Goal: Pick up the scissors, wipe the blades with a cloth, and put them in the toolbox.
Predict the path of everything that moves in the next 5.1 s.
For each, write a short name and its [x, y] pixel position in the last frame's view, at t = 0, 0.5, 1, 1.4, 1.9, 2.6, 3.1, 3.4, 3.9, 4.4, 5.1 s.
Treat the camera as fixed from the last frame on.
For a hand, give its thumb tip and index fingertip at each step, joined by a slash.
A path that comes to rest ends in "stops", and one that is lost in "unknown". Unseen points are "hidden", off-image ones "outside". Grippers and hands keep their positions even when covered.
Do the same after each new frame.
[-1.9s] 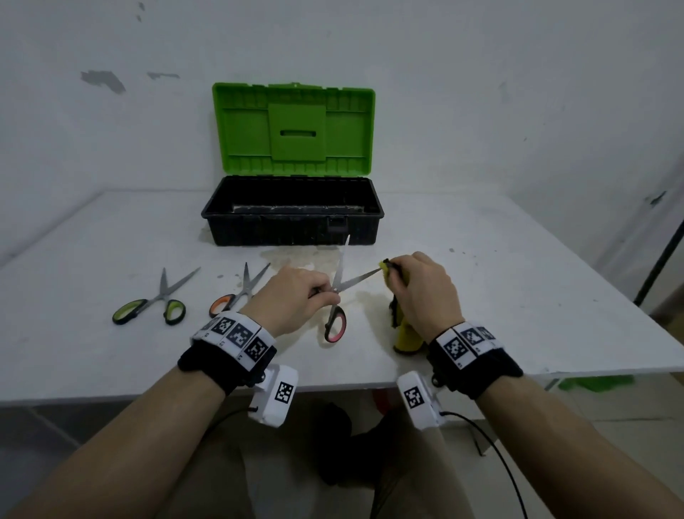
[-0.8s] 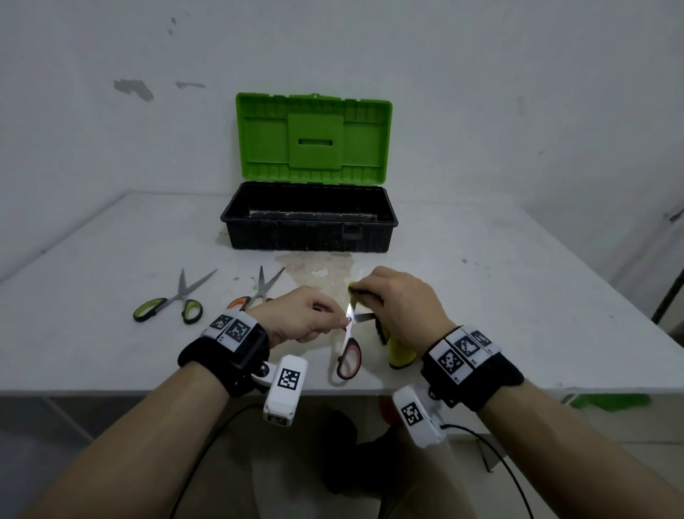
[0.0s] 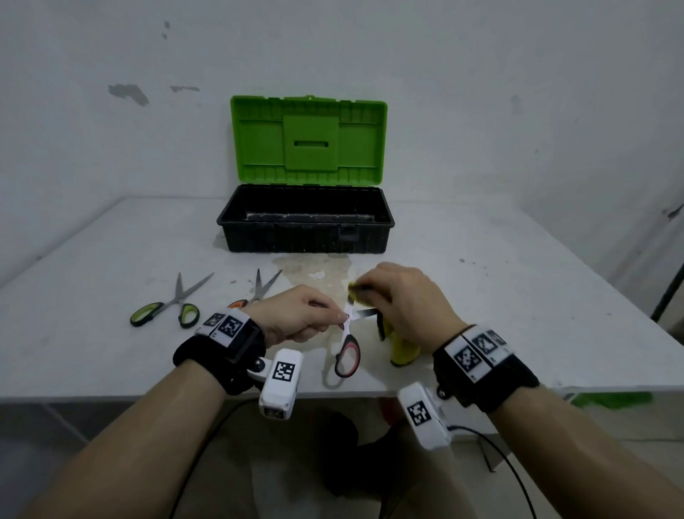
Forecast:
red-and-black-handled scissors: [347, 318] [349, 321] [354, 327] [350, 310] [353, 311] [363, 299] [361, 293] [360, 298] [352, 288] [357, 294] [356, 298]
yellow cloth with black trim: [393, 333] [401, 324] [399, 314] [386, 363] [387, 356] [372, 367] [386, 349] [393, 359] [396, 356] [391, 352] [396, 341]
left hand: [342, 319]/[342, 328] [345, 323]/[343, 331] [352, 326]/[348, 336] [344, 312]/[345, 320] [340, 285]/[337, 300] [344, 280]/[341, 298] [354, 287]/[361, 306] [353, 293]/[360, 307] [342, 287]/[355, 291] [354, 300]/[365, 292] [358, 303]/[352, 307]
right hand: [360, 287]/[355, 287] [374, 274]/[371, 275] [381, 262]/[377, 264] [351, 311]/[348, 314] [355, 302]/[353, 304] [347, 313]/[343, 312] [363, 296]/[362, 294] [359, 304]/[358, 304] [365, 305]/[363, 305] [361, 301]/[356, 294] [367, 295]/[363, 285]

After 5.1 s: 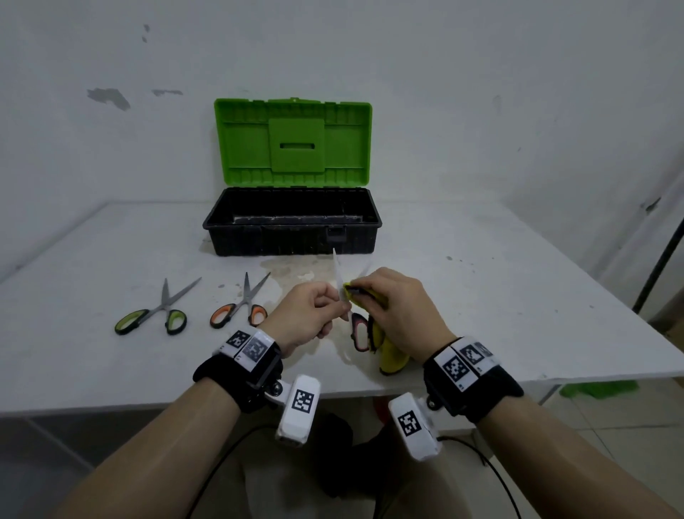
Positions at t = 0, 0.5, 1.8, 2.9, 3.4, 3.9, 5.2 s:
red-and-black-handled scissors: [344, 299] [344, 304] [349, 305] [345, 316] [349, 323] [353, 319] [356, 328]
yellow cloth with black trim: [385, 340] [397, 311] [388, 346] [396, 339] [396, 333] [395, 349] [392, 335]
left hand: [346, 303]/[340, 307] [344, 307]/[340, 313] [352, 306]/[346, 311] [341, 322]/[337, 319] [345, 328]/[342, 322] [348, 323]/[353, 317] [356, 331]/[352, 352]
right hand: [355, 296]/[350, 286] [380, 266]/[378, 263] [363, 292]/[364, 291] [363, 295]/[359, 290] [371, 287]/[370, 286] [362, 302]/[361, 299] [358, 282]/[359, 283]

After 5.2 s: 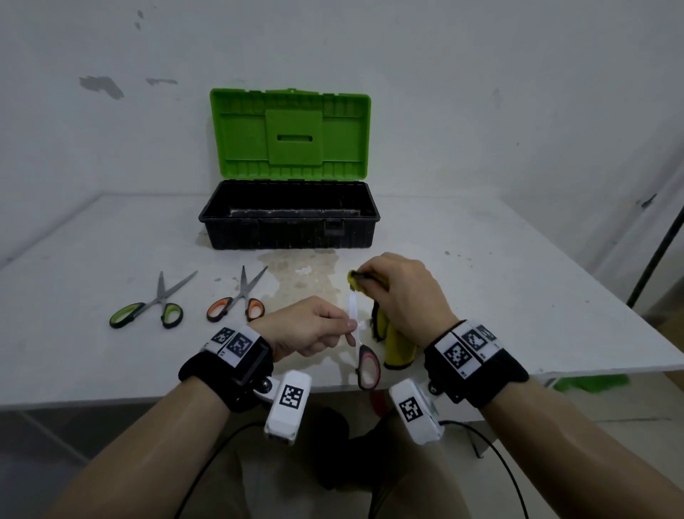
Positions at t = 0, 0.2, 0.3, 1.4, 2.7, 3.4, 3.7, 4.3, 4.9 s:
red-and-black-handled scissors: [354, 322] [348, 321] [353, 331] [350, 313] [348, 297] [344, 295] [351, 280] [361, 247] [339, 241]
yellow cloth with black trim: [390, 329] [395, 353] [389, 340] [393, 366] [372, 369] [428, 314] [427, 303] stops
left hand: [354, 324]/[350, 346] [346, 320]/[346, 339] [353, 329]/[350, 348] [344, 312]/[345, 321] [331, 288]/[334, 299] [329, 296]/[324, 303] [346, 275]/[341, 286] [347, 249]/[354, 255] [333, 259]/[336, 254]
right hand: [357, 276]/[358, 277] [351, 305]/[349, 306] [358, 289]/[357, 288] [349, 307]/[349, 310] [338, 310]/[333, 310] [418, 265]/[417, 267] [413, 265]/[414, 265] [381, 264]/[380, 273] [353, 250]/[364, 251]

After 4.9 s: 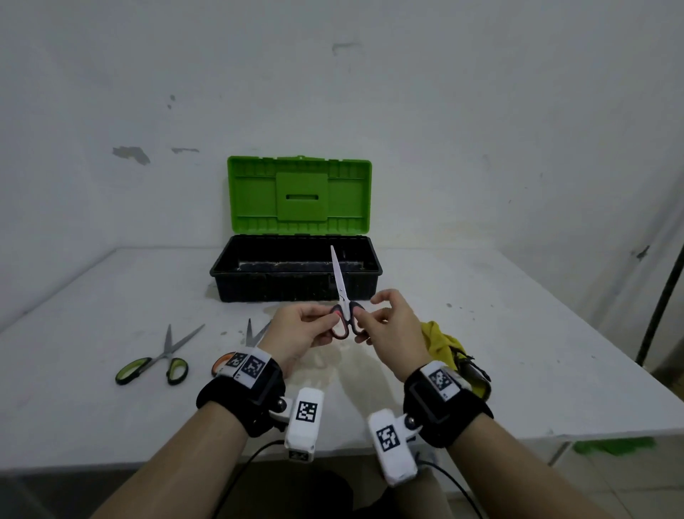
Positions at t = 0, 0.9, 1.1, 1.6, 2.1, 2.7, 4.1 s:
orange-and-black-handled scissors: [250, 346] [250, 346] [250, 346] [250, 346] [250, 346] [250, 346] [322, 347]
yellow cloth with black trim: [449, 353] [449, 353] [449, 353] [449, 353] [449, 353] [419, 358] [360, 393]
left hand: [338, 315]/[340, 310] [230, 253]/[219, 245] [228, 265]/[225, 266] [228, 266]/[224, 264] [252, 297]/[245, 292] [247, 351]/[237, 354] [323, 350]/[313, 362]
right hand: [356, 307]/[367, 307] [308, 266]/[327, 263] [304, 272]/[324, 269] [310, 277]/[317, 276] [344, 286]/[348, 291] [431, 341]/[434, 343] [334, 344]/[334, 330]

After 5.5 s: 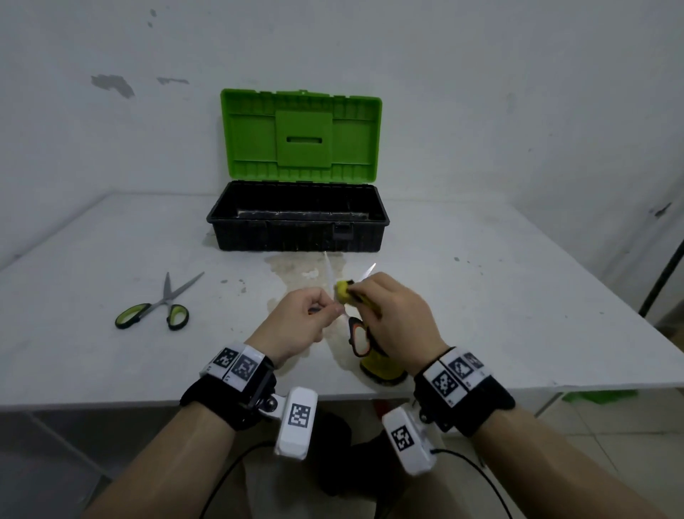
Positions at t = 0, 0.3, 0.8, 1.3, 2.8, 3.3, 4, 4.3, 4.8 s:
orange-and-black-handled scissors: [339, 301] [340, 308] [336, 300] [334, 314] [337, 352] [345, 328] [340, 311] [339, 303] [340, 309]
yellow cloth with black trim: [376, 347] [390, 336] [389, 337] [385, 348] [382, 359] [381, 357] [379, 378] [373, 392] [371, 384]
left hand: [341, 304]/[335, 316] [341, 311]/[329, 320] [338, 300]/[324, 308] [335, 316]/[330, 327] [337, 353]/[331, 360] [346, 332]/[339, 341] [336, 304]/[335, 320] [338, 300]/[337, 316] [326, 300]/[327, 306]
right hand: [353, 299]/[350, 293] [377, 270]/[380, 272] [378, 267]/[381, 273] [353, 294]/[351, 285] [352, 314]/[351, 311] [351, 287]/[351, 285] [344, 320]/[340, 319] [340, 337]/[334, 331] [337, 323]/[338, 321]

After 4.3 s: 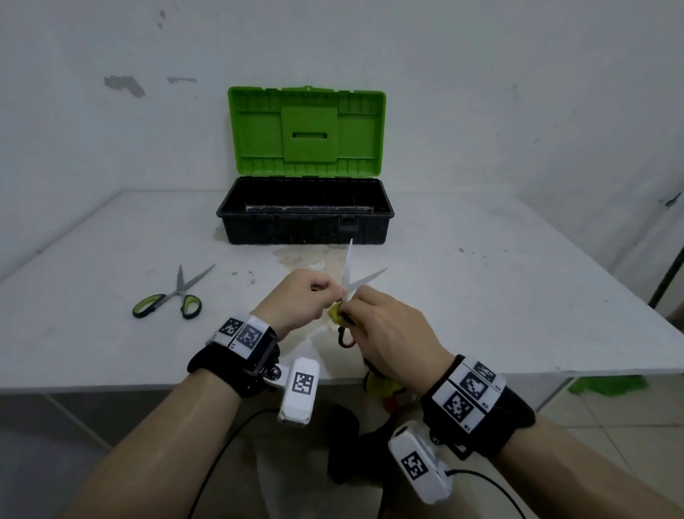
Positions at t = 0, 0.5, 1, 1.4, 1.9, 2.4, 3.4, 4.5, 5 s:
orange-and-black-handled scissors: [345, 291] [346, 297] [348, 299] [356, 287] [351, 283] [337, 282] [346, 295] [347, 303] [347, 306]
yellow cloth with black trim: [378, 370] [375, 364] [376, 359] [385, 348] [384, 344] [390, 339] [383, 340] [389, 333] [388, 336]
left hand: [344, 288]/[343, 304] [333, 288]/[333, 294] [331, 285]/[336, 295] [339, 291]/[358, 293] [351, 295]/[359, 289] [337, 288]/[332, 295] [347, 300]/[338, 305] [348, 306]/[339, 314] [346, 309]/[339, 315]
right hand: [346, 322]/[341, 317] [344, 310]/[344, 308] [351, 301]/[354, 302] [361, 288]/[360, 285] [358, 285]/[355, 280] [379, 276]/[378, 274] [358, 293]/[360, 288] [372, 278]/[379, 285] [371, 287]/[377, 289]

